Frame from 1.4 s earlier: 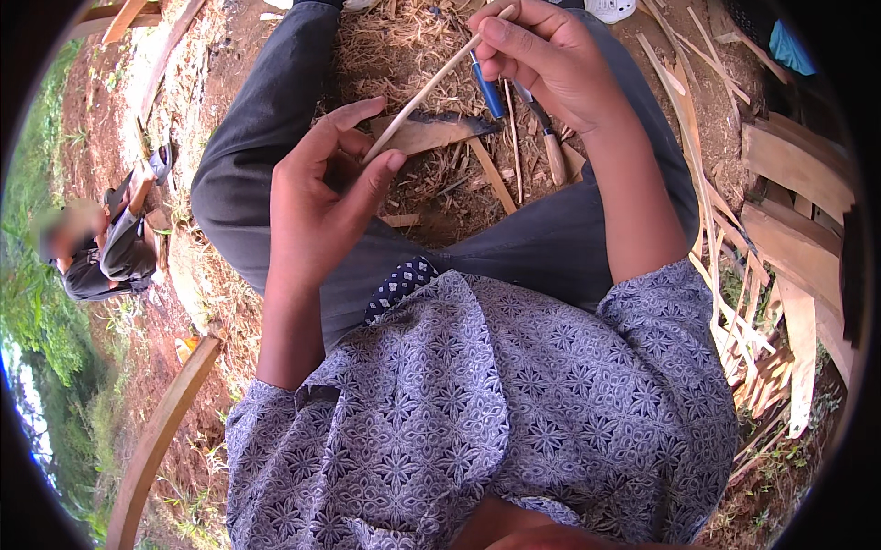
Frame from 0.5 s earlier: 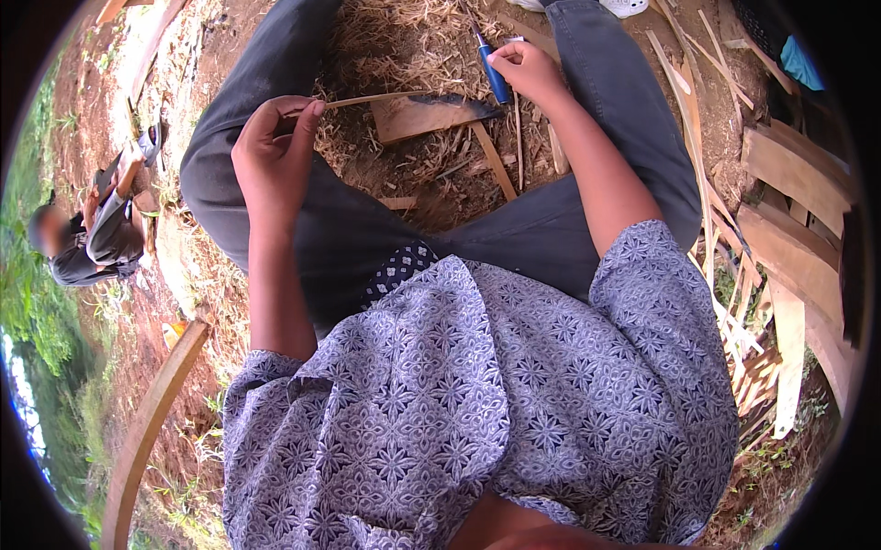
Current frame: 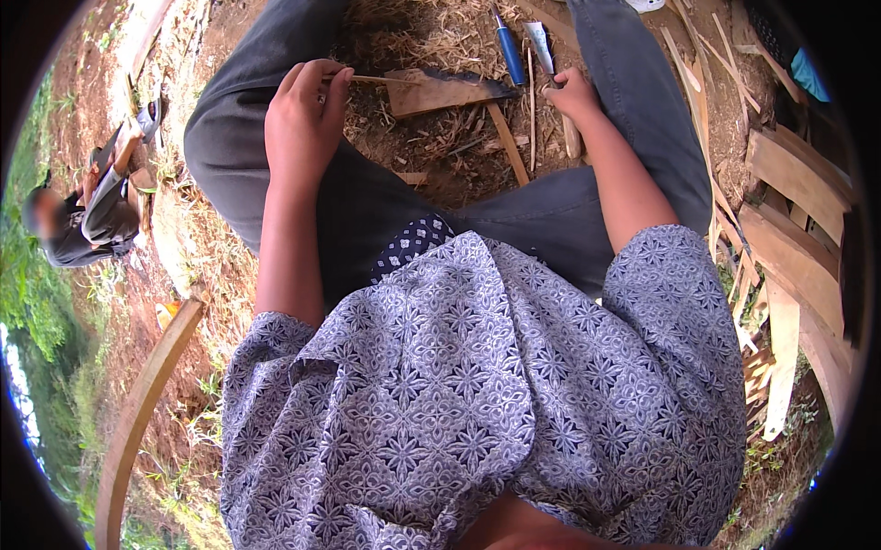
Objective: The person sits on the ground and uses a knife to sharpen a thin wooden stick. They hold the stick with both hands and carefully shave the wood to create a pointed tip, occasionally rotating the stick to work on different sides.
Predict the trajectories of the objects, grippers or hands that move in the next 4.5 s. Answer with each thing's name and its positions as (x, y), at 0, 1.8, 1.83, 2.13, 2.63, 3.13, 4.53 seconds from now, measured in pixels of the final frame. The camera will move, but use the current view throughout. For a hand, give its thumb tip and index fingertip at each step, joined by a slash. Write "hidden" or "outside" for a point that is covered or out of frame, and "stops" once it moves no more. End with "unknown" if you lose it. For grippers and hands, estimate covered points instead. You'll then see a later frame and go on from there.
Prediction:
thin wooden stick: (366, 78) (381, 81) (382, 81) (390, 82) (395, 84) stops
curved knife with wooden handle: (557, 91) (448, 73) (448, 74) (457, 76) (458, 80) (462, 77) (449, 69)
left hand: (349, 72)/(338, 72) (369, 81)/(361, 82) (370, 82)/(362, 82) (378, 83)/(369, 83) (384, 88)/(374, 89) (386, 89)/(375, 91) (393, 96)/(383, 94)
right hand: (547, 90)/(558, 77) (429, 105)/(429, 96) (431, 105)/(431, 97) (437, 103)/(435, 97) (439, 106)/(438, 103) (436, 101)/(437, 98) (431, 99)/(430, 99)

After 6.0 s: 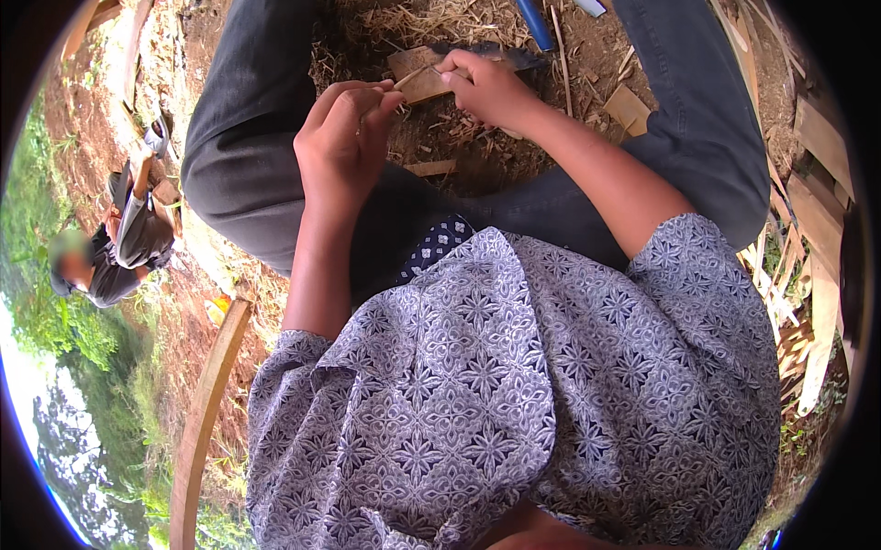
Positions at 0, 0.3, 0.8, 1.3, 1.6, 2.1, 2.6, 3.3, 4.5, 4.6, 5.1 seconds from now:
thin wooden stick: (395, 87) (395, 86) (394, 84) (379, 79) (392, 77) (397, 77) (395, 82) (394, 86) (396, 83) (395, 82) (388, 83)
curved knife with wooden handle: (450, 78) (459, 78) (458, 77) (454, 73) (452, 79) (455, 75) (442, 77) (427, 74) (451, 78) (441, 76) (452, 74)
left hand: (390, 95)/(379, 99) (388, 96)/(378, 98) (389, 93)/(376, 96) (372, 81)/(357, 83) (381, 78)/(366, 81) (389, 79)/(372, 82) (391, 86)/(377, 86) (388, 88)/(380, 87) (385, 86)/(375, 90) (383, 85)/(373, 87) (363, 81)/(355, 84)
right hand: (445, 80)/(443, 78) (449, 81)/(447, 80) (446, 78)/(443, 76) (456, 78)/(442, 65) (452, 84)/(439, 70) (448, 78)/(441, 66) (448, 78)/(438, 66) (436, 79)/(423, 67) (443, 82)/(436, 71) (439, 80)/(430, 68) (453, 72)/(445, 61)

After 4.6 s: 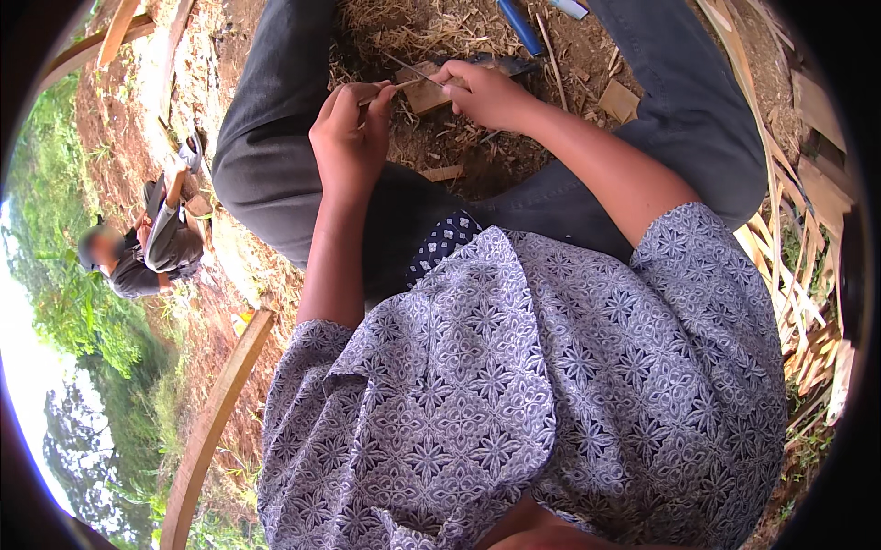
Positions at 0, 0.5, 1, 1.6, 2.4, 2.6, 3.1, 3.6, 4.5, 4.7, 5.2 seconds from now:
thin wooden stick: (396, 87) (390, 87) (328, 116) (337, 113) (254, 119) (276, 103) (256, 106) (256, 104) (390, 99) (390, 112) (368, 129)
curved knife with wooden handle: (445, 87) (456, 84) (459, 109) (460, 94) (461, 75) stops
small piece of sandpaper: (569, 7) (569, 7) (569, 7) (569, 7) (569, 7) (569, 7) (569, 7) (569, 7) (569, 7) outside outside
left hand: (386, 89)/(378, 91) (369, 86)/(362, 89) (203, 110)/(231, 95) (195, 102)/(211, 89) (90, 240)/(104, 194) (87, 270)/(81, 221) (94, 326)/(70, 274) (100, 324)/(90, 261) (383, 165)/(392, 124) (382, 170)/(394, 132) (365, 186)/(379, 160)
right hand: (443, 90)/(436, 80) (457, 83)/(450, 74) (415, 96)/(443, 119) (435, 100)/(468, 139) (449, 57)/(426, 97) (480, 11)/(434, 78) (467, 23)/(437, 48) (466, 31)/(443, 29) (439, 54)/(429, 43) outside outside

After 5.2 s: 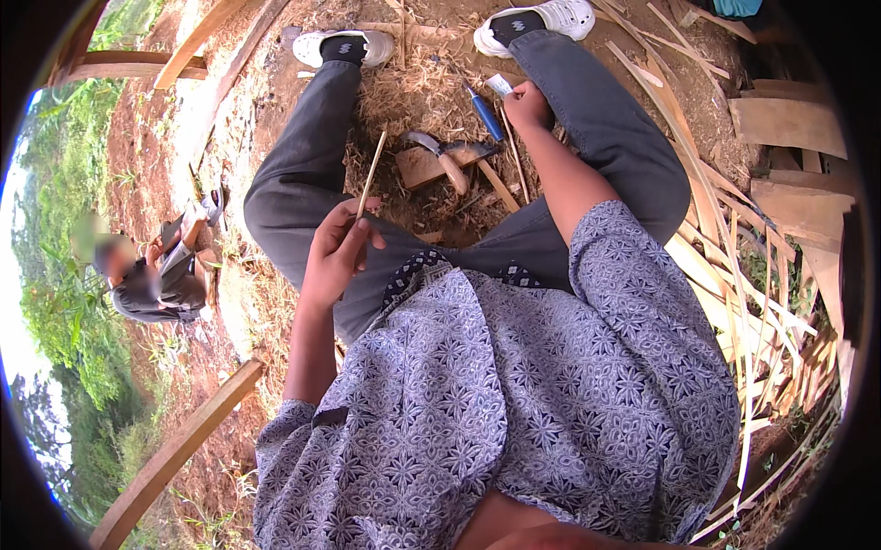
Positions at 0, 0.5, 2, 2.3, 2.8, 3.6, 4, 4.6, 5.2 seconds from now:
thin wooden stick: (370, 179) (380, 107) (358, 302) (362, 299) (362, 305) (372, 297) (373, 302) (401, 291) (390, 281)
small piece of sandpaper: (500, 87) (428, 167) (349, 198) (358, 190) (356, 211) (354, 267) (381, 184) (434, 125) (376, 233)
left hand: (363, 219)/(376, 203) (432, 163)/(389, 160) (361, 273)/(370, 188) (370, 263)/(379, 185) (370, 268)/(384, 191) (387, 274)/(400, 193) (384, 269)/(404, 184) (397, 260)/(423, 183) (395, 253)/(418, 191)
right hand: (509, 94)/(514, 94) (453, 154)/(431, 193) (388, 207)/(356, 146) (391, 201)/(360, 149) (389, 197)/(357, 159) (393, 247)/(350, 205) (411, 182)/(380, 145) (456, 146)/(430, 116) (410, 212)/(375, 169)

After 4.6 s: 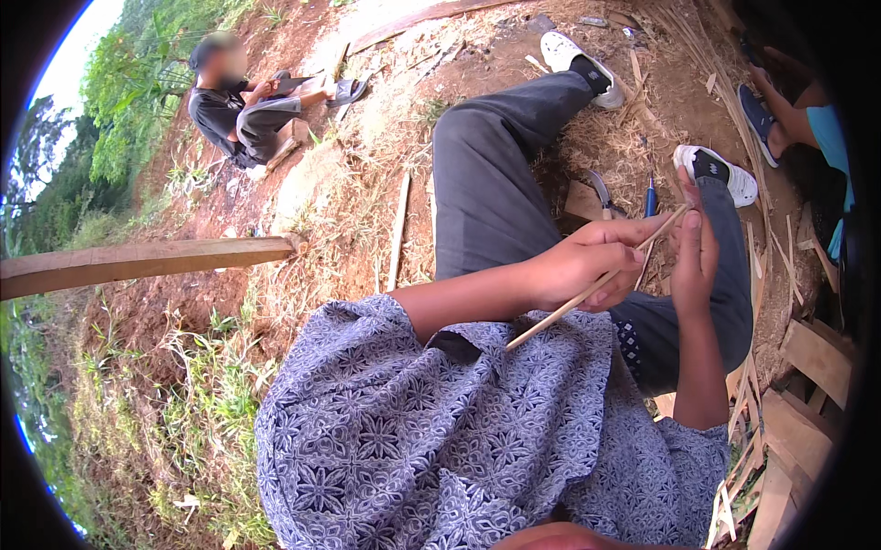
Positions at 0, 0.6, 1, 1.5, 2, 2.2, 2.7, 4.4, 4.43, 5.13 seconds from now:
thin wooden stick: (602, 280) (603, 267) (608, 278) (603, 257) (609, 222) (629, 206) (635, 194) (655, 202) (661, 203) (647, 184)
small piece of sandpaper: (687, 197) (643, 227) (682, 207) (666, 192) (661, 168) (679, 172) (636, 182) (691, 170) (699, 165) (635, 193)
left hand: (639, 257)/(671, 225) (631, 251)/(655, 226) (636, 262)/(662, 235) (633, 239)/(656, 216) (619, 230)/(618, 197) (601, 235)/(605, 238) (605, 220)/(602, 236) (634, 226)/(622, 243) (638, 230)/(623, 246) (618, 211)/(613, 230)
right hand: (689, 220)/(674, 187) (658, 235)/(650, 188) (680, 229)/(676, 184) (668, 211)/(662, 171) (653, 174)/(654, 146) (664, 171)/(666, 152) (639, 197)/(633, 171) (669, 196)/(660, 168) (669, 196)/(659, 168) (644, 209)/(631, 186)

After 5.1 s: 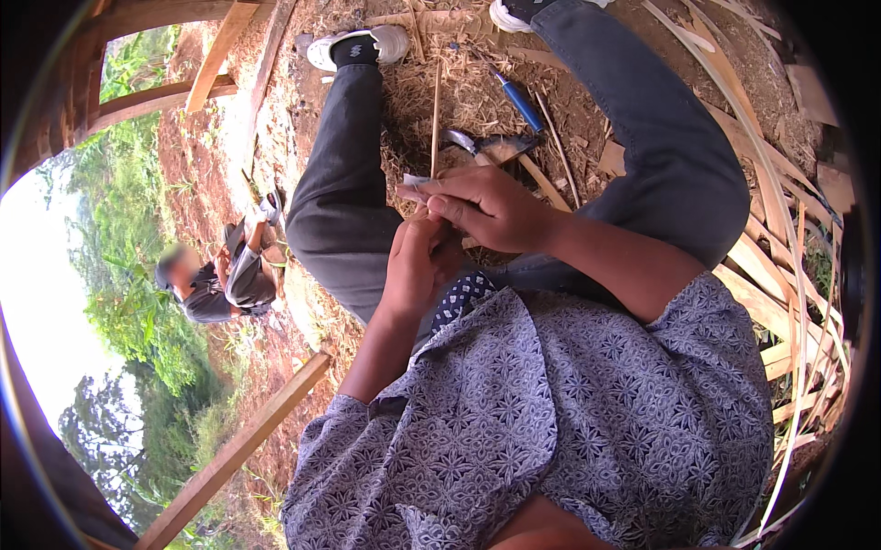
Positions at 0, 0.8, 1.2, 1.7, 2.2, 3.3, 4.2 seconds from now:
small piece of sandpaper: (416, 186) (413, 178) (450, 62) (436, 91) (420, 153) (422, 179) (440, 112)
left hand: (428, 209)/(438, 232) (422, 201)/(442, 225) (421, 202)/(439, 237) (434, 214)/(439, 251) (433, 214)/(442, 252) (444, 200)/(455, 223) (418, 203)/(447, 198)
right hand: (438, 191)/(411, 178) (437, 201)/(404, 180) (437, 197)/(405, 178) (452, 125)/(421, 108) (445, 149)/(421, 135) (452, 148)/(423, 131) (457, 128)/(433, 108)

